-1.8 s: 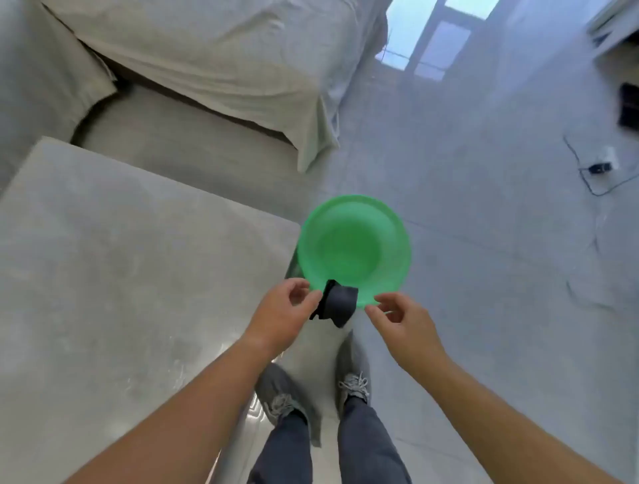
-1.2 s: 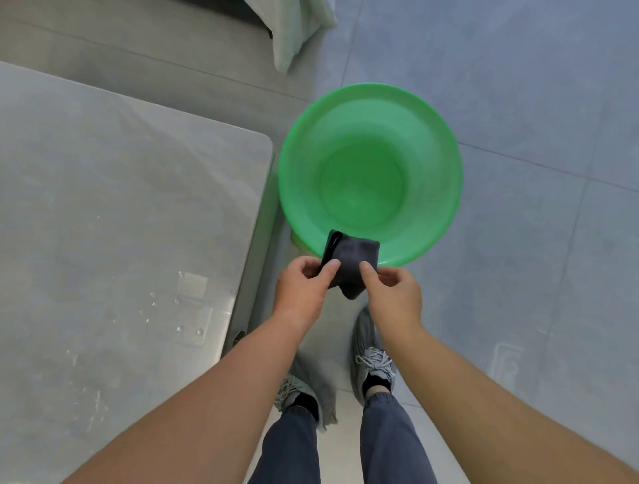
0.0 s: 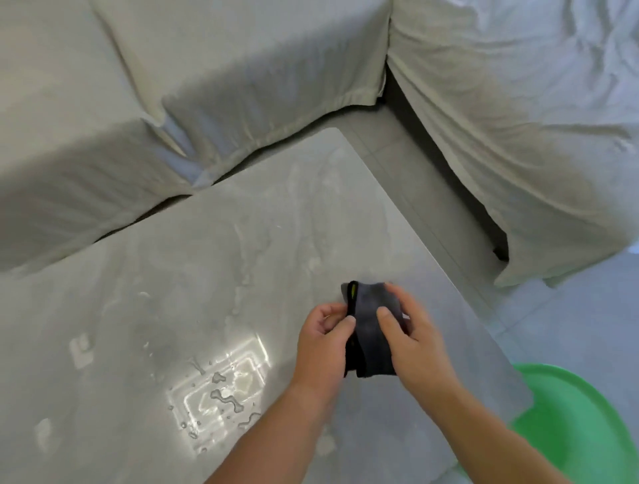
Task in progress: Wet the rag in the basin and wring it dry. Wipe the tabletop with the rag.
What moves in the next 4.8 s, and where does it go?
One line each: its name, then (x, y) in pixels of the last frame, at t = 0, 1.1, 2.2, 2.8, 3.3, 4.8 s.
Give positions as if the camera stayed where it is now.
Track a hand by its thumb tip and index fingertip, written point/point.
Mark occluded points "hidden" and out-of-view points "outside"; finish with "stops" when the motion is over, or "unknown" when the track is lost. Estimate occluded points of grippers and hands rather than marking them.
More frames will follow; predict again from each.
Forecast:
dark gray folded rag: (372, 328) (323, 179) (285, 167) (333, 163) (299, 162) (348, 238)
left hand: (352, 318)/(355, 310) (272, 224)/(246, 205) (272, 229)/(247, 216) (273, 226)/(247, 215) (272, 225)/(247, 213) (319, 283)/(292, 259)
right hand: (382, 307)/(384, 282) (308, 203)/(306, 174) (276, 184)/(270, 159) (322, 175)/(320, 150) (289, 174)/(285, 149) (346, 256)/(332, 232)

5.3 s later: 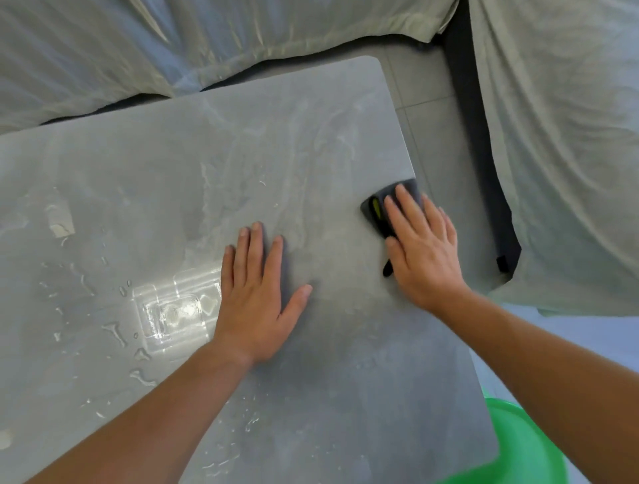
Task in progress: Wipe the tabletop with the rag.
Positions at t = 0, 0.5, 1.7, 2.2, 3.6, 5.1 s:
dark gray folded rag: (401, 220) (367, 247) (354, 341) (403, 358) (394, 434) (316, 365)
left hand: (306, 282)/(275, 234) (283, 301)/(263, 257) (300, 404)/(290, 344) (308, 408)/(295, 350) (299, 455)/(283, 398) (222, 418)/(206, 357)
right hand: (391, 238)/(388, 201) (351, 263)/(347, 225) (349, 363)/(337, 322) (390, 377)/(391, 331) (374, 455)/(376, 409) (299, 384)/(305, 339)

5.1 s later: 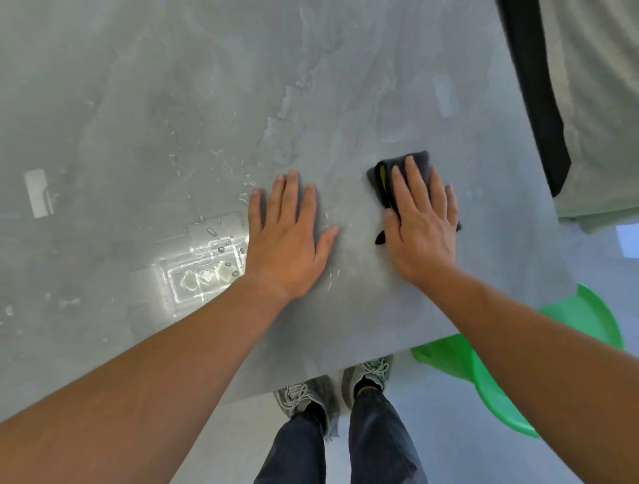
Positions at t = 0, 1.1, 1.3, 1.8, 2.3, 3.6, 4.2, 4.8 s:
dark gray folded rag: (409, 192) (360, 157) (366, 122) (376, 34) outside outside (290, 108) (326, 82)
left hand: (331, 222)/(307, 181) (318, 194)/(303, 194) (316, 171)/(304, 183) (288, 87)/(264, 69) (284, 92)/(265, 77) (254, 98)/(227, 81) (224, 112)/(205, 83) (238, 169)/(219, 138)
right hand: (392, 211)/(398, 171) (346, 182)/(343, 139) (356, 146)/(345, 109) (360, 54)/(356, 17) outside outside (289, 133)/(270, 104) (315, 101)/(309, 62)

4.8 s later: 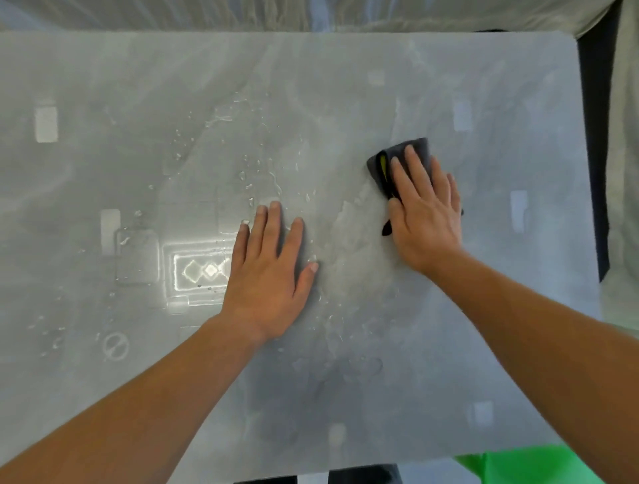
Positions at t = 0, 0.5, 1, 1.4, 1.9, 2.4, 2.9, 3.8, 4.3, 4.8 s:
dark gray folded rag: (409, 182) (420, 224) (421, 260) (407, 320) (395, 357) (351, 400) (330, 378) (295, 356) (310, 315) (311, 274)
left hand: (311, 256)/(295, 215) (311, 312)/(304, 263) (316, 336)/(310, 283) (317, 368)/(300, 316) (298, 405)/(284, 350) (261, 404)/(252, 346) (248, 407)/(250, 347) (229, 355)/(215, 302) (227, 342)/(219, 307) (242, 267)/(223, 223)
right hand: (395, 197)/(397, 158) (406, 239)/(410, 200) (410, 279)/(412, 236) (405, 344)/(389, 301) (387, 379)/(381, 335) (341, 426)/(336, 380) (315, 398)/(316, 355) (284, 381)/(278, 338) (298, 337)/(296, 292) (304, 298)/(295, 257)

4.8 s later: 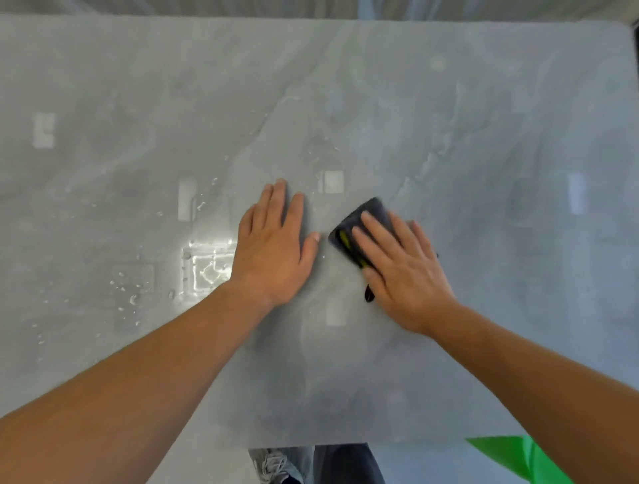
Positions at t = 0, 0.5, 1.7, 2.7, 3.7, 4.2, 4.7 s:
dark gray folded rag: (376, 242) (385, 203) (354, 74) (304, 56) (335, 120) (327, 181) (326, 240)
left hand: (314, 229)/(296, 190) (317, 209)/(302, 179) (266, 123)/(250, 94) (256, 120)/(246, 91) (274, 192)/(260, 161) (269, 212)/(250, 181) (263, 248)/(248, 217)
right hand: (368, 265)/(360, 226) (376, 226)/(367, 190) (336, 90)/(343, 53) (299, 76)/(288, 41) (330, 146)/(322, 105) (323, 214)/(313, 164) (324, 274)/(311, 226)

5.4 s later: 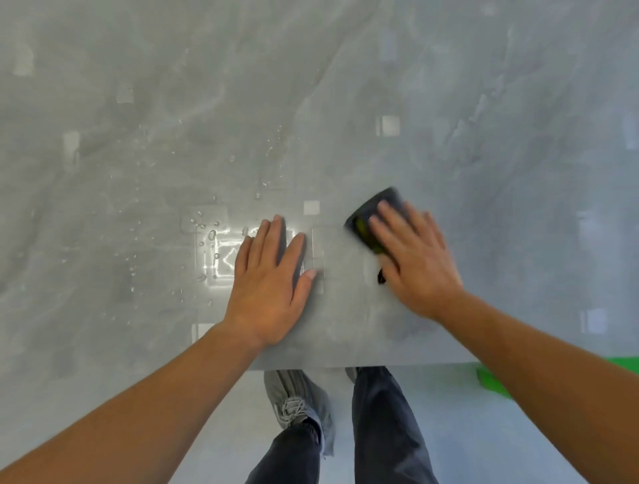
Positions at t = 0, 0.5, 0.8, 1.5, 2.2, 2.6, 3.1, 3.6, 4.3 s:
dark gray folded rag: (389, 231) (408, 268) (352, 318) (338, 262) (292, 251) (310, 203) (297, 163) (298, 134) (326, 14)
left hand: (311, 266)/(299, 231) (301, 285)/(295, 246) (300, 286)/(293, 248) (247, 261)/(230, 222) (244, 258)/(231, 222) (242, 241)/(231, 205) (235, 222)/(233, 208) (235, 133)/(228, 110) (250, 83)/(241, 62)
right hand: (385, 254)/(375, 216) (401, 290)/(399, 250) (344, 346)/(339, 305) (319, 280)/(325, 242) (283, 278)/(275, 241) (295, 227)/(296, 188) (282, 187)/(283, 148) (295, 160)/(282, 127) (313, 35)/(313, 0)

